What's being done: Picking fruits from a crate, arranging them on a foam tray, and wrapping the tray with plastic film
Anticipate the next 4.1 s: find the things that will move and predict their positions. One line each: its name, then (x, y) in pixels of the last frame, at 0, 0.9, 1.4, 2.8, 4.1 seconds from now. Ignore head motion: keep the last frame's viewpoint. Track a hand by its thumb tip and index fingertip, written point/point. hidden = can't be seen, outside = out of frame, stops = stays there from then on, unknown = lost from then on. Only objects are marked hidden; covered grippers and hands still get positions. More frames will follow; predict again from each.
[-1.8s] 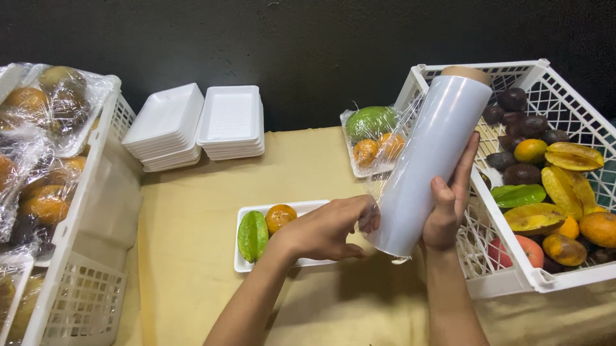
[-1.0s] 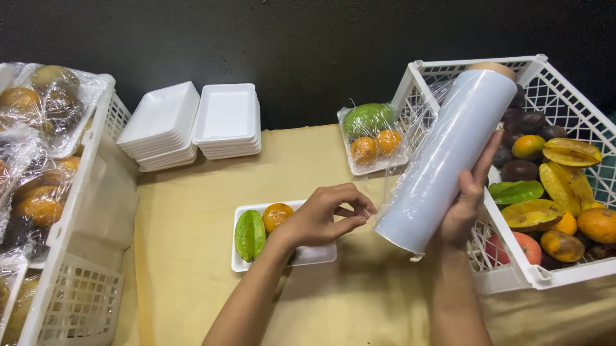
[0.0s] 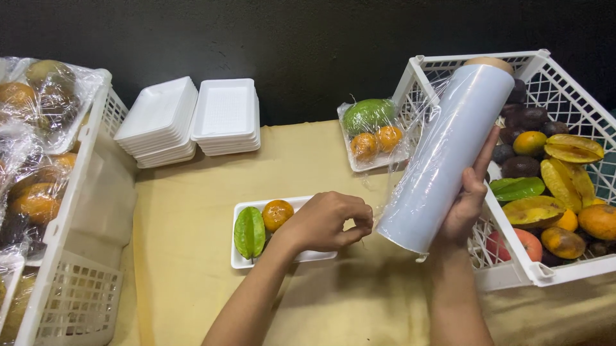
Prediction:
roll of plastic film: (446, 157) (443, 157) (440, 157) (366, 195) (376, 198)
left hand: (367, 231)/(363, 230) (371, 230)/(364, 228) (364, 237)/(358, 232) (275, 191)/(289, 189) (248, 202)/(259, 199)
right hand: (465, 168)/(497, 123) (460, 170)/(495, 123) (458, 170)/(491, 124) (368, 197)/(395, 137) (373, 189)/(402, 136)

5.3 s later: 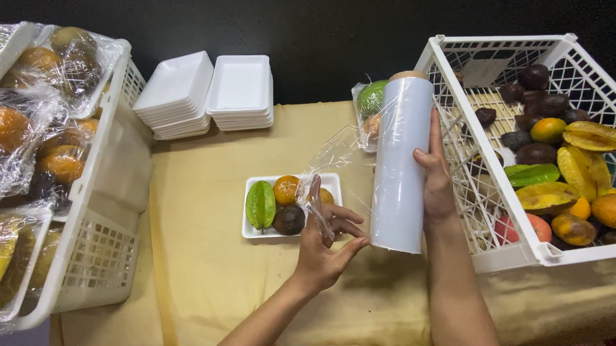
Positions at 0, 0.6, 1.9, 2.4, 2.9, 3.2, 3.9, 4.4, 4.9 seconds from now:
roll of plastic film: (401, 163) (397, 165) (387, 172) (378, 179) (381, 184) (381, 191) (376, 206) (367, 209) (366, 209)
left hand: (367, 238)/(320, 182) (352, 247)/(337, 189) (328, 214)/(338, 210) (309, 226)/(314, 222) (282, 218)/(286, 222) (262, 212)/(273, 210) (247, 233)/(249, 234) (228, 223)/(225, 209) (183, 204)/(186, 202)
right hand: (418, 151)/(435, 109) (406, 157)/(431, 107) (387, 161)/(416, 115) (379, 162)/(395, 119) (388, 158)/(398, 120) (370, 165)/(389, 130) (357, 185)/(367, 150) (350, 186)/(363, 150) (347, 187)/(358, 150)

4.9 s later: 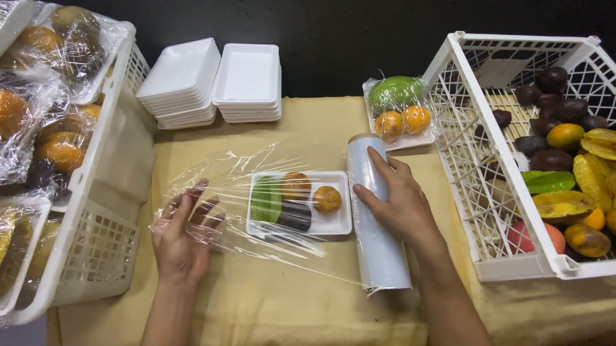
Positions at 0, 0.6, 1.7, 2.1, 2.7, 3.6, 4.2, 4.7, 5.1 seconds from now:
roll of plastic film: (377, 211) (374, 212) (374, 212) (373, 214) (375, 212) (375, 214) (358, 219) (308, 245) (308, 245)
foam tray with starfruit, oranges and avocado: (298, 204) (298, 204) (298, 204) (297, 203) (300, 200) (302, 200) (284, 203) (278, 185) (287, 173)
left hand: (187, 198)/(190, 197) (213, 220)/(189, 209) (284, 207)/(243, 188) (275, 209)/(243, 179) (276, 193)/(255, 176) (298, 210)/(259, 159) (252, 211)/(219, 169) (233, 193)/(207, 154) (240, 186)/(212, 148)
right hand: (359, 187)/(371, 149) (356, 188)/(362, 152) (353, 187)/(366, 146) (354, 187)/(365, 145) (356, 185)/(366, 145) (356, 185)/(366, 144) (348, 180)/(354, 148) (351, 184)/(348, 161) (335, 194)/(330, 182)

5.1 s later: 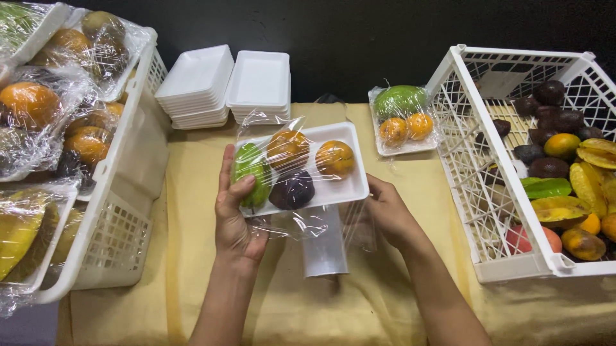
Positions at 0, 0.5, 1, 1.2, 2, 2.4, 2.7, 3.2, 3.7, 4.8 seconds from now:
roll of plastic film: (323, 231) (323, 231) (323, 231) (323, 231) (323, 231) (323, 231) (319, 248) (284, 220) (265, 220) (237, 201)
foam tray with starfruit, oranges and avocado: (299, 170) (324, 169) (323, 166) (322, 164) (329, 166) (333, 164) (335, 163) (359, 165) (353, 177) (347, 191)
left hand: (257, 180)/(231, 145) (278, 180)/(253, 145) (281, 174)/(251, 135) (283, 174)/(275, 149) (256, 166)/(298, 148) (253, 177)/(262, 156) (326, 199)/(309, 175) (296, 202)/(278, 165) (290, 215)/(261, 168) (252, 192)/(223, 155)
right hand: (343, 192)/(337, 181) (393, 157)/(370, 139) (367, 152)/(366, 127) (362, 147)/(365, 127) (363, 155)/(368, 133) (370, 151)/(373, 133) (375, 153)/(377, 134) (399, 152)/(398, 134) (392, 166)/(391, 146) (362, 180)/(379, 158)

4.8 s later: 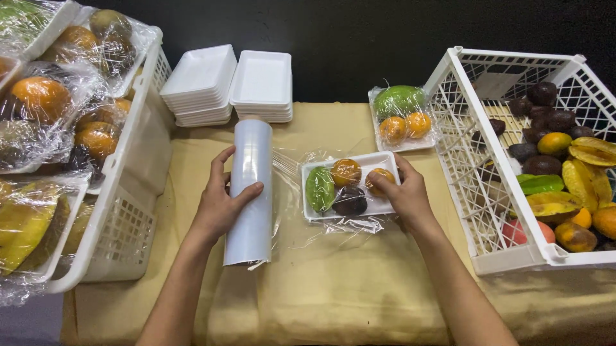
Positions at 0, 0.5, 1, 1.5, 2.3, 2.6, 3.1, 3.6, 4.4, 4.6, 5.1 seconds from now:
roll of plastic film: (250, 191) (250, 191) (252, 191) (252, 193) (245, 184) (250, 174) (251, 168) (255, 141) (278, 157) (287, 160) (304, 162)
foam tray with starfruit, oranges and avocado: (350, 186) (350, 185) (350, 185) (350, 185) (350, 185) (350, 185) (351, 186) (305, 186) (294, 196) stops
left hand: (259, 185)/(231, 150) (260, 187)/(232, 154) (262, 187)/(234, 154) (263, 187)/(235, 154) (248, 175)/(228, 146) (252, 164)/(228, 138) (245, 157)/(230, 135) (255, 126)/(232, 95) (256, 135)/(255, 120) (257, 148)/(262, 130) (285, 181)/(285, 153)
right hand: (366, 175)/(382, 155) (312, 229)/(303, 214) (276, 255)/(278, 252) (280, 247)/(278, 258) (301, 245)/(284, 249) (330, 212)/(318, 202) (382, 175)/(397, 167) (337, 178)/(352, 169) (279, 144)/(308, 120) (279, 149)/(294, 129) (293, 148)/(310, 132)

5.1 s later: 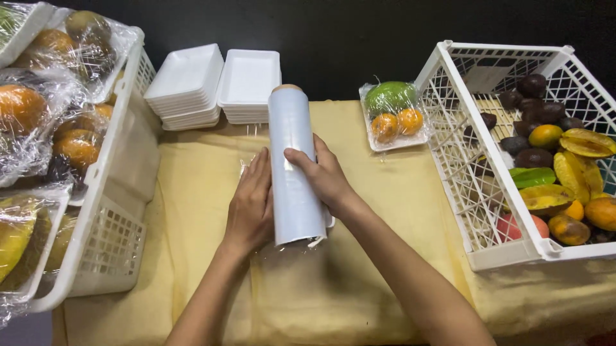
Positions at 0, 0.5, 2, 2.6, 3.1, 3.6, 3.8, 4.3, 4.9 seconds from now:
roll of plastic film: (294, 166) (346, 168) (404, 212) (404, 212) (402, 213) (404, 212) (405, 212) (404, 212) (410, 212)
left hand: (276, 184)/(275, 156) (285, 192)/(286, 165) (298, 231)/(296, 178) (296, 229)/(297, 175) (366, 198)/(375, 194) (356, 199)/(375, 196) (358, 198)/(375, 192) (356, 198)/(373, 192) (382, 205)/(387, 200)
right hand: (282, 151)/(300, 133) (327, 169)/(354, 149) (389, 196)/(417, 161) (391, 190)/(409, 162) (395, 196)/(389, 179) (401, 198)/(386, 192) (405, 198)/(391, 194) (399, 197)/(380, 212) (409, 198)/(412, 165)

